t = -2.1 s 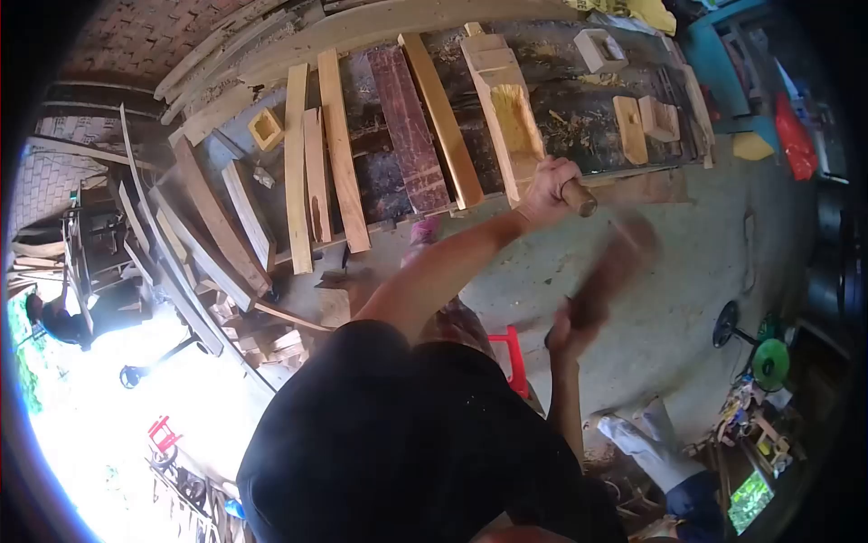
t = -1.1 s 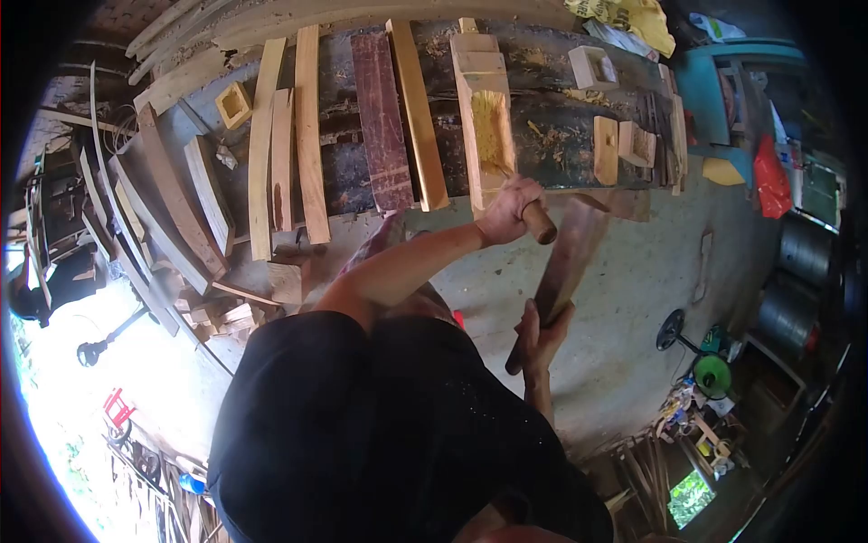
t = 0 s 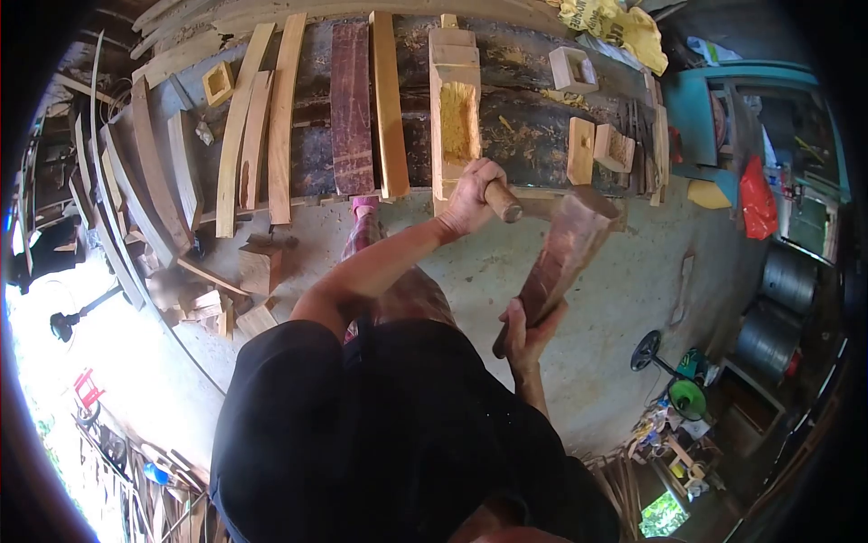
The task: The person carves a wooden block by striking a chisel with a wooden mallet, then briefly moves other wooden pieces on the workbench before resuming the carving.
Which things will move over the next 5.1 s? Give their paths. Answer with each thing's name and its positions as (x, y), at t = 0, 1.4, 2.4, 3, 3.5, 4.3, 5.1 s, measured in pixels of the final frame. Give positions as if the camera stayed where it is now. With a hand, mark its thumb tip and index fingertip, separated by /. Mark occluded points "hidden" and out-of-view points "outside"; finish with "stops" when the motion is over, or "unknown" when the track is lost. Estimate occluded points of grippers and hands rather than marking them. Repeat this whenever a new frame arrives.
wooden-handled chisel: (495, 194) (499, 195) (490, 199) (479, 208) (472, 201) (454, 205) (441, 152)
wooden club mallet: (556, 265) (534, 262) (511, 260) (516, 274) (498, 288) (484, 292) (482, 243)
left hand: (512, 193)/(501, 183) (509, 197)/(504, 182) (493, 207)/(506, 195) (480, 210)/(492, 199) (470, 196)/(481, 189) (459, 208)/(468, 202) (434, 163)/(452, 148)
right hand: (512, 304)/(542, 288) (511, 296)/(536, 283) (492, 289)/(524, 280) (490, 295)/(512, 287) (462, 289)/(481, 293) (450, 297)/(463, 301) (458, 240)/(469, 250)

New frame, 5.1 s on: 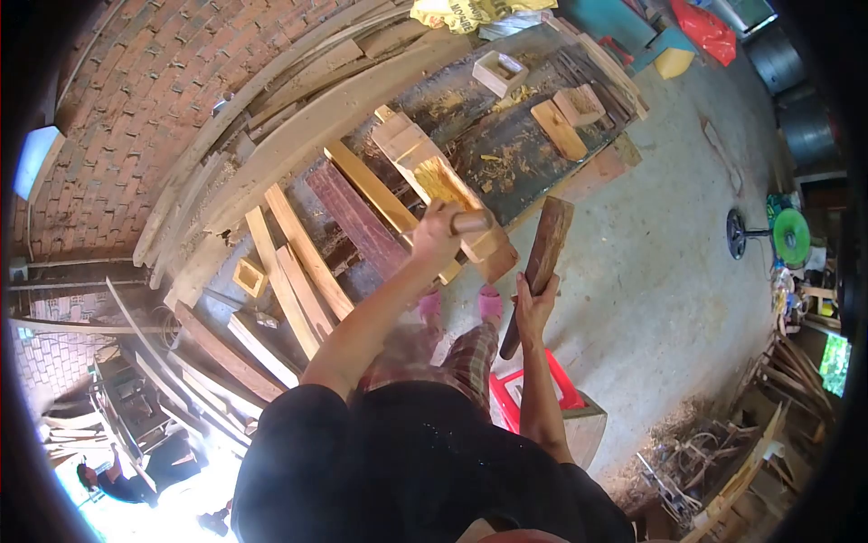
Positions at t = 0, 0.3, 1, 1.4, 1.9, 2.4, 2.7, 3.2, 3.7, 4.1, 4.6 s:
wooden-handled chisel: (458, 223) (452, 197) (435, 196) (359, 227) (356, 229) (356, 222) (385, 200) (386, 199) (416, 216) (424, 240) (481, 263)
wooden club mallet: (540, 266) (525, 248) (536, 239) (476, 244) (422, 220) (432, 230) (494, 203) (521, 183) (552, 234) (562, 312) (589, 343)
wide reddish-brown plank: (358, 220) (358, 220) (358, 220) (358, 220) (369, 233) (369, 228) (381, 214) (405, 200) (413, 193) (412, 192) (418, 200)
thick yellow wooden bar: (378, 195) (378, 195) (378, 195) (378, 195) (378, 193) (403, 210) (460, 175) (483, 138) (497, 160) stops
left hand: (460, 234)/(464, 214) (445, 210)/(446, 189) (438, 207)/(433, 191) (368, 235)/(350, 221) (366, 238)/(345, 225) (368, 235)/(347, 219) (390, 216)/(379, 195) (396, 207)/(378, 195) (424, 231)/(409, 206) (431, 254)/(424, 229) (489, 279)/(484, 262)
right hand: (521, 277)/(534, 279) (509, 260)/(522, 258) (516, 250)/(534, 250) (464, 269)/(484, 257) (425, 255)/(437, 215) (426, 272)/(450, 237) (480, 247)/(503, 218) (517, 209)/(535, 190) (535, 253)/(554, 245) (545, 329)/(560, 324) (576, 354)/(585, 352)

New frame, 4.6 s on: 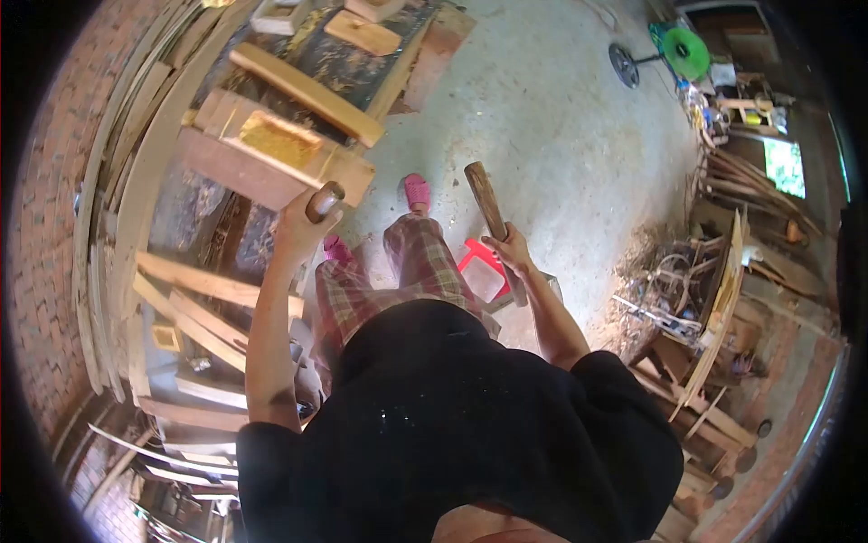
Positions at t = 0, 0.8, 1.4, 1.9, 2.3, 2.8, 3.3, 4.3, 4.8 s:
wooden-handled chisel: (321, 204) (504, 95) (432, 154) (446, 136) (442, 134) (451, 142) (480, 193) (360, 162) (355, 170)
wooden club mallet: (492, 221) (512, 113) (446, 168) (458, 148) (452, 147) (464, 145) (498, 175) (439, 145) (424, 171)
red plastic stool: (484, 269) (484, 269) (492, 276) (469, 261) (441, 247) (444, 231) hidden hidden hidden
small grey wooden stool: (526, 310) (526, 310) (521, 309) (484, 275) hidden hidden hidden hidden hidden
left hand: (337, 214)/(325, 200) (524, 108)/(508, 104) (453, 170)/(440, 158) (465, 152)/(454, 143) (461, 152)/(448, 134) (480, 159)/(445, 129) (499, 210)/(480, 182) (377, 144)/(360, 152) (358, 147)/(346, 161)
right hand: (483, 238)/(493, 231) (521, 137)/(521, 125) (483, 307)/(485, 308) (424, 265)/(426, 267) (446, 221)/(447, 228) (471, 165)/(453, 166) (455, 235)/(449, 210) (429, 212)/(434, 196) (425, 210)/(433, 191)

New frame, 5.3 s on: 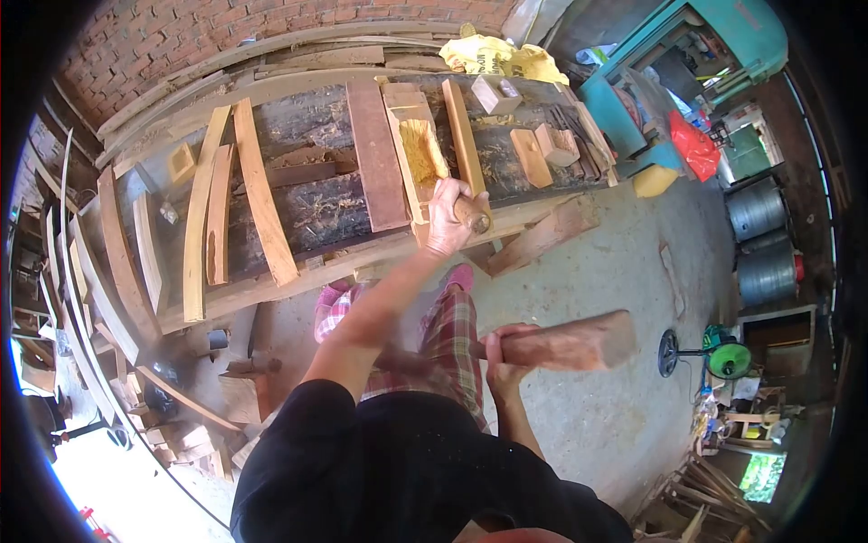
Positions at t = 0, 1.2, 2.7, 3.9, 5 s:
wooden club mallet: (559, 345) (548, 308) (505, 292) (559, 318) (492, 275)
left hand: (485, 198)/(467, 195) (473, 231)/(480, 207) (476, 217)/(479, 203) (484, 219)/(476, 210) (481, 209)/(475, 200)
right hand: (488, 335)/(515, 321) (505, 334)/(526, 318) (479, 300)/(504, 290) (506, 336)/(543, 320) (468, 300)/(493, 286)

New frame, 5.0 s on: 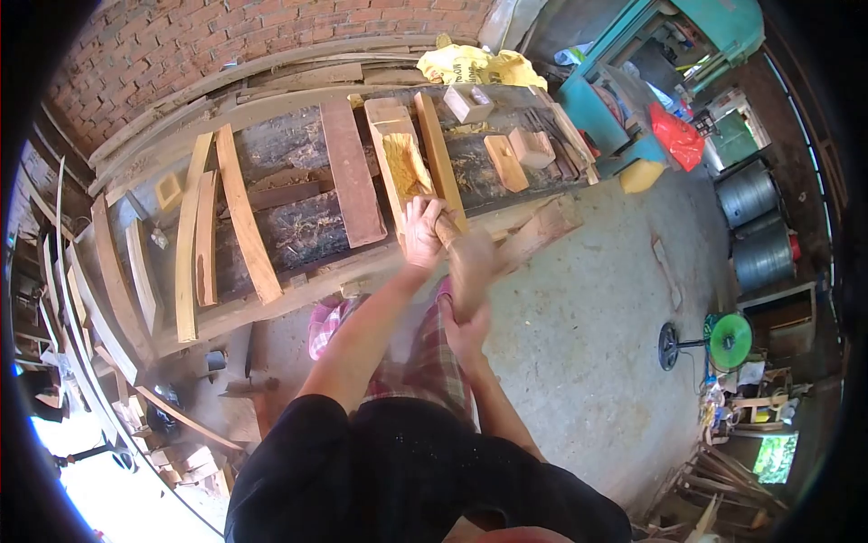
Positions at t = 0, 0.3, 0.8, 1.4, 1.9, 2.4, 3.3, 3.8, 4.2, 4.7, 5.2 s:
wooden-handled chisel: (439, 224) (443, 226) (436, 222) (435, 209) (446, 220) (442, 228) (446, 206) (448, 211) (442, 213) (444, 189) (447, 208)
wooden club mallet: (469, 282) (473, 288) (511, 325) (486, 273) (494, 290) (485, 290) (489, 262) (516, 286) (474, 263) (507, 273) (544, 288)
left hand: (454, 217)/(447, 209) (455, 223)/(449, 212) (449, 213)/(443, 205) (450, 222)/(447, 216) (467, 223)/(458, 213) (453, 233)/(453, 219) (460, 208)/(451, 199) (463, 206)/(450, 199) (463, 211)/(452, 205) (455, 193)/(449, 184) (456, 205)/(449, 198)
right hand: (447, 308)/(472, 293) (452, 318)/(478, 300) (458, 322)/(483, 313) (444, 299)/(471, 290) (456, 325)/(481, 310) (451, 320)/(481, 303) (457, 300)/(493, 279) (467, 300)/(502, 283) (455, 293)/(480, 279) (473, 298)/(494, 286) (485, 315)/(524, 293)

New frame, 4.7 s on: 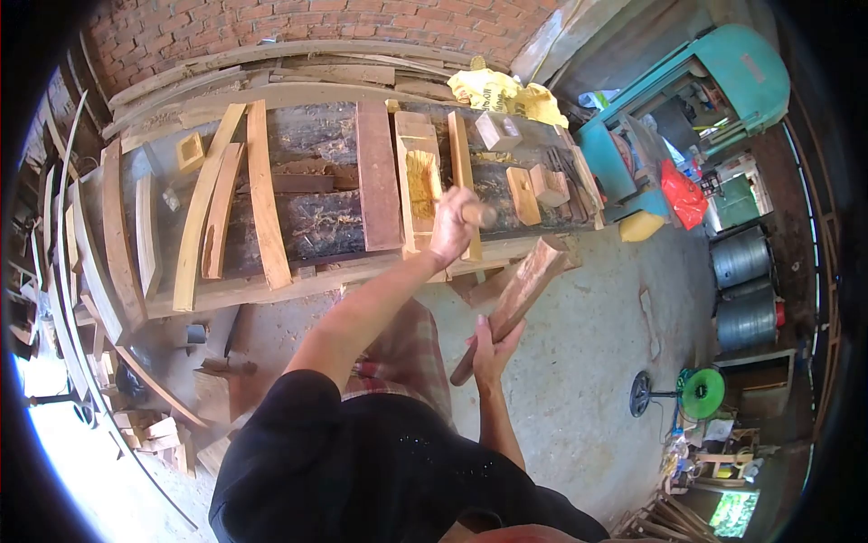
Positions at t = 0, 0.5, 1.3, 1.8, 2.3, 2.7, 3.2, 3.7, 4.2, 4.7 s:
wooden-handled chisel: (471, 212) (470, 230) (460, 232) (463, 233) (462, 245) (461, 253) (461, 237) (464, 238) (459, 244) (461, 246)
wooden club mallet: (515, 301) (549, 320) (490, 286) (553, 321) (516, 303) (524, 311) (499, 280) (564, 311) (497, 288) (514, 313)
left hand: (479, 218)/(477, 209) (478, 229)/(474, 222) (473, 224)/(466, 221) (477, 231)/(469, 224) (474, 246)/(465, 232) (475, 246)/(470, 241) (471, 237)/(466, 223) (475, 235)/(467, 225) (474, 246)/(466, 233) (469, 243)/(463, 233)
right hand: (481, 319)/(500, 311) (491, 337)/(530, 322) (467, 315)/(495, 301) (501, 343)/(537, 332) (477, 319)/(510, 308) (486, 337)/(516, 324) (474, 316)/(501, 297) (509, 332)/(549, 319) (475, 322)/(510, 304) (483, 327)/(521, 319)

